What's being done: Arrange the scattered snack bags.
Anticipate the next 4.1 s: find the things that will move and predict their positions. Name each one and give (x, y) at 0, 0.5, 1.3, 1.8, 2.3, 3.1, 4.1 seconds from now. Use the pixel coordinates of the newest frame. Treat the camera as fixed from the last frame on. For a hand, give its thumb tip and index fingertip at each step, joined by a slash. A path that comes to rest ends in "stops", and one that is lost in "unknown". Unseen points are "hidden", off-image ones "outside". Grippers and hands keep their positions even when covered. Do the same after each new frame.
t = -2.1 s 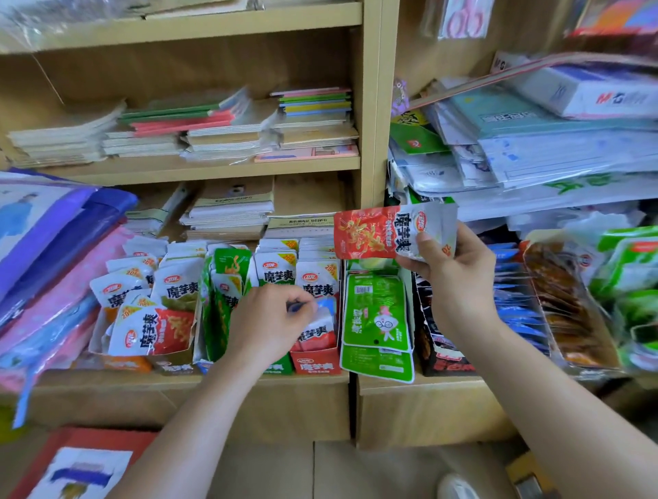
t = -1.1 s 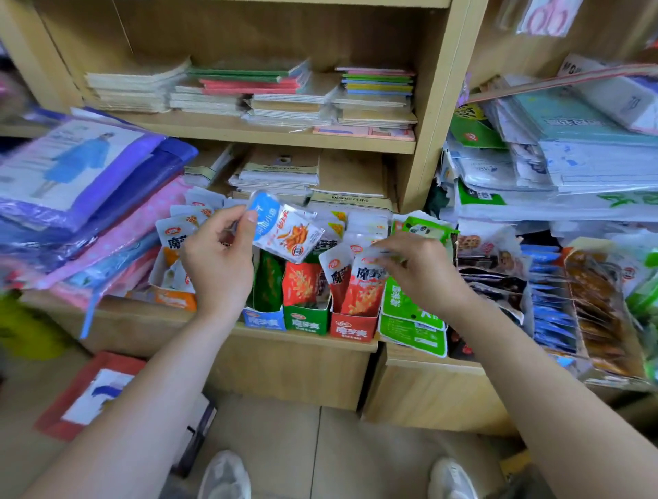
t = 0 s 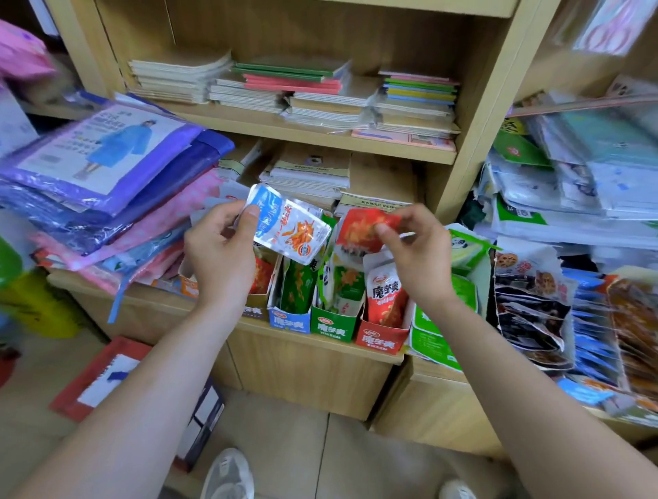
blue and white fish snack packet: (289, 224) (316, 227) (362, 252) (479, 258) outside (618, 315) hidden
red konjac snack packet: (368, 228) (418, 246) hidden hidden hidden hidden hidden
left hand: (250, 208)/(254, 204) (276, 213)/(277, 206) (322, 223)/(326, 219) (432, 251)/(440, 244) (552, 369)/(561, 328) (538, 357)/(549, 342) (522, 353)/(533, 345)
right hand: (380, 227)/(388, 224) (434, 246)/(440, 240) (376, 275)/(398, 216) (506, 270)/(518, 247) outside (649, 319)/(633, 301) (561, 329)/(569, 299)

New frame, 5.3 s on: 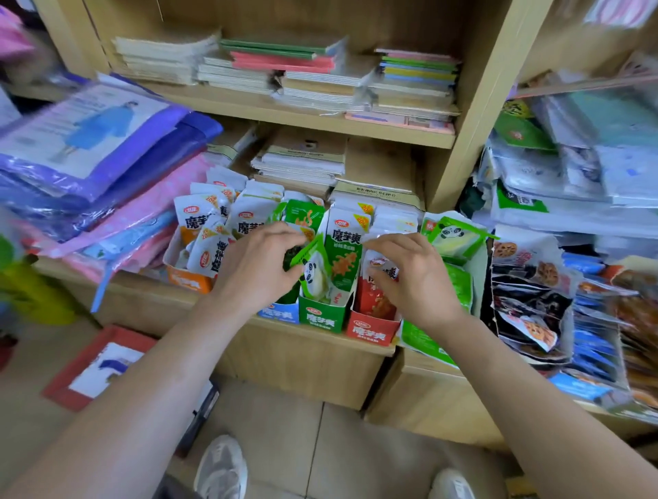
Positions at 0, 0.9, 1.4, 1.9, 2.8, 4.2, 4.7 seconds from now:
green panda snack packet: (314, 268) (333, 213) (440, 208) (503, 221) outside outside outside
blue and white fish snack packet: hidden (326, 280) (326, 280) (324, 262) (509, 254) (642, 365) (613, 363)
left hand: (305, 262)/(307, 235) (297, 202)/(306, 201) (346, 239)/(342, 208) (322, 272)/(321, 243) (461, 245)/(456, 236) (657, 382)/(628, 374) (650, 389)/(617, 364)
right hand: (376, 271)/(367, 245) (366, 254)/(396, 200) (429, 220)/(441, 214) (498, 228)/(505, 220) outside outside outside

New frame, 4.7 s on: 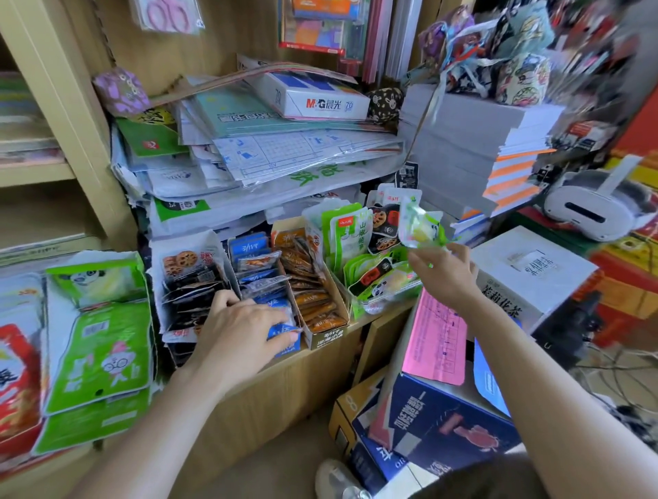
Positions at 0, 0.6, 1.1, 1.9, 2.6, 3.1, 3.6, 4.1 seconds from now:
green panda snack packet: (419, 226) (418, 241) stops
black lotus root snack packet: (374, 274) (373, 278) (414, 238) (461, 233) (450, 218) (362, 223) (230, 223) (175, 250)
black lotus root snack packet: (385, 220) (385, 220) (385, 220) (393, 213) (375, 181) (204, 232) (152, 291) (117, 272)
left hand: (300, 327)/(290, 315) (303, 338)/(290, 292) (332, 295)/(338, 284) (384, 227)/(384, 228) (347, 169)/(353, 167) (156, 226)/(161, 218) (125, 297)/(126, 298) (83, 272)/(72, 260)
right hand: (412, 255)/(408, 260) (382, 289)/(366, 256) (440, 228)/(436, 230) (477, 229)/(472, 229) (470, 215)/(465, 216) (388, 212)/(388, 214) (266, 229)/(264, 222) (202, 264)/(186, 231)

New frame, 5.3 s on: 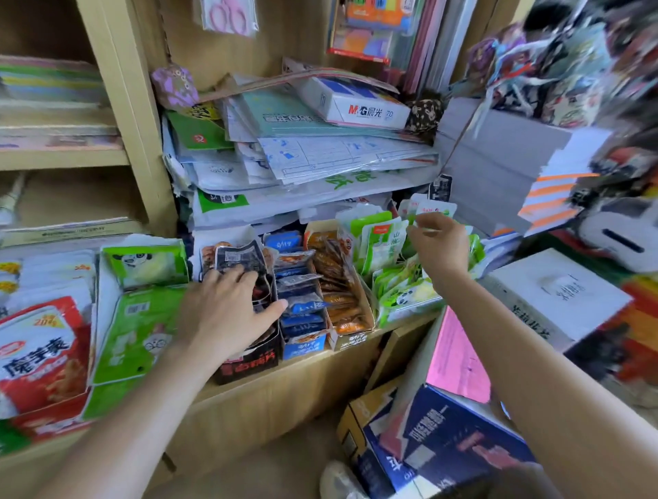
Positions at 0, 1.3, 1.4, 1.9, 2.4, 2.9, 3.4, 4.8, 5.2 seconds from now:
black lotus root snack packet: (240, 262) (237, 288) stops
black lotus root snack packet: hidden (316, 235) (291, 232) (233, 255) stops
green panda snack packet: (413, 295) (413, 295) (413, 295) (413, 295) (413, 295) (412, 282) (444, 266) hidden hidden
left hand: (288, 295)/(256, 265) (231, 297)/(219, 274) (222, 310)/(211, 284) (220, 311)/(213, 268) (400, 311)/(400, 269) (391, 267)/(382, 266) (437, 289)/(429, 237) (407, 316)/(431, 303) (427, 302)/(402, 274)
right hand: (414, 225)/(413, 219) (337, 232)/(338, 235) (311, 232)/(309, 231) (253, 290)/(249, 279) (421, 310)/(419, 281) (458, 290)/(470, 246) (468, 282)/(466, 255) (497, 246)/(508, 249) (469, 259)/(477, 247)

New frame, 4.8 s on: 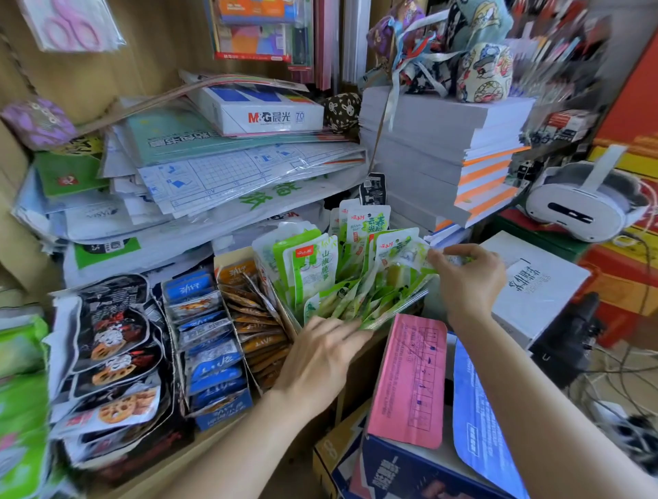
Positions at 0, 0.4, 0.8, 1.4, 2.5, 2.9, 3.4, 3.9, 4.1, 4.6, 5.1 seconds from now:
green bamboo shoot snack packet: (406, 262) (401, 269) (364, 281) (398, 297) (327, 256) (326, 265) (334, 274) stops
blue and white fish snack packet: hidden hidden hidden (195, 385) (202, 396) (202, 393) (207, 405) (216, 394) (213, 404) hidden hidden
black and white lotus root packet: (109, 413) (109, 413) (109, 413) hidden hidden hidden hidden (97, 395) (92, 369) hidden hidden
green kelp snack packets: (21, 432) (21, 432) (21, 432) (21, 432) (21, 432) (21, 432) (21, 432) (21, 432) (21, 432) (21, 432) outside
left hand: (345, 347)/(369, 327) (365, 325)/(336, 296) (347, 358)/(346, 313) (190, 439)/(196, 409) (185, 379)/(179, 384) (188, 377)/(178, 381) (171, 433)/(162, 422) (57, 388)/(61, 384) (69, 368)/(70, 364) outside outside
right hand: (433, 247)/(444, 249) (406, 266)/(413, 251) (364, 299)/(364, 271) (351, 335)/(361, 295) (318, 302)/(301, 306) (309, 308)/(312, 282) (220, 410)/(216, 400) (220, 406)/(220, 389) (211, 423)/(209, 398) outside/(10, 415) (60, 459)/(73, 438)

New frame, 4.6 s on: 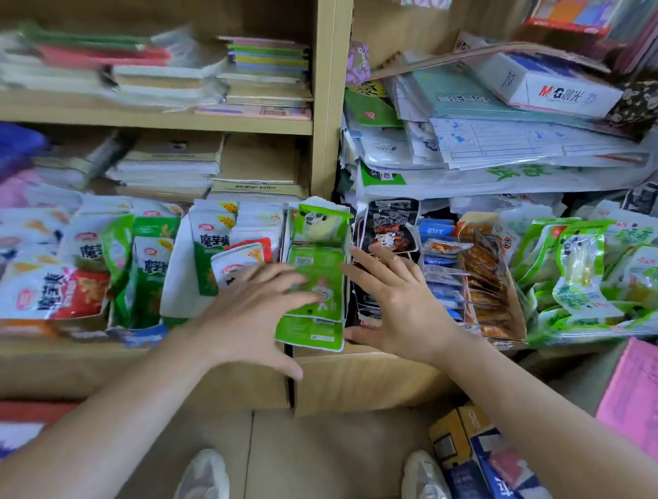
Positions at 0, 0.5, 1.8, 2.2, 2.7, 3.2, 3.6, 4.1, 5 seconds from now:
green kelp snack packets: (314, 293) (309, 231) (407, 212) (401, 216) (396, 215) (384, 207) (315, 259) (311, 263) (294, 238)
green kelp snack packet: hidden (319, 292) (319, 292) (322, 286) (317, 290) (297, 265) (288, 268) hidden hidden
red and white konjac packet: (239, 264) (239, 264) (239, 264) (239, 264) (239, 264) (257, 229) (273, 198) (246, 305) hidden
left hand: (309, 376)/(322, 296) (295, 221)/(290, 216) (318, 314)/(337, 249) (323, 311)/(307, 274) (327, 315)/(327, 250) (274, 233)/(283, 210) (277, 202)/(286, 189) (238, 312)/(247, 292) (81, 260)/(80, 270)
right hand: (345, 331)/(345, 266) (363, 307)/(368, 299) (404, 221)/(412, 212) (399, 227)/(406, 217) (396, 225)/(400, 215) (382, 219)/(388, 211) (314, 271)/(334, 214) (313, 275)/(337, 231) (272, 261)/(277, 222)

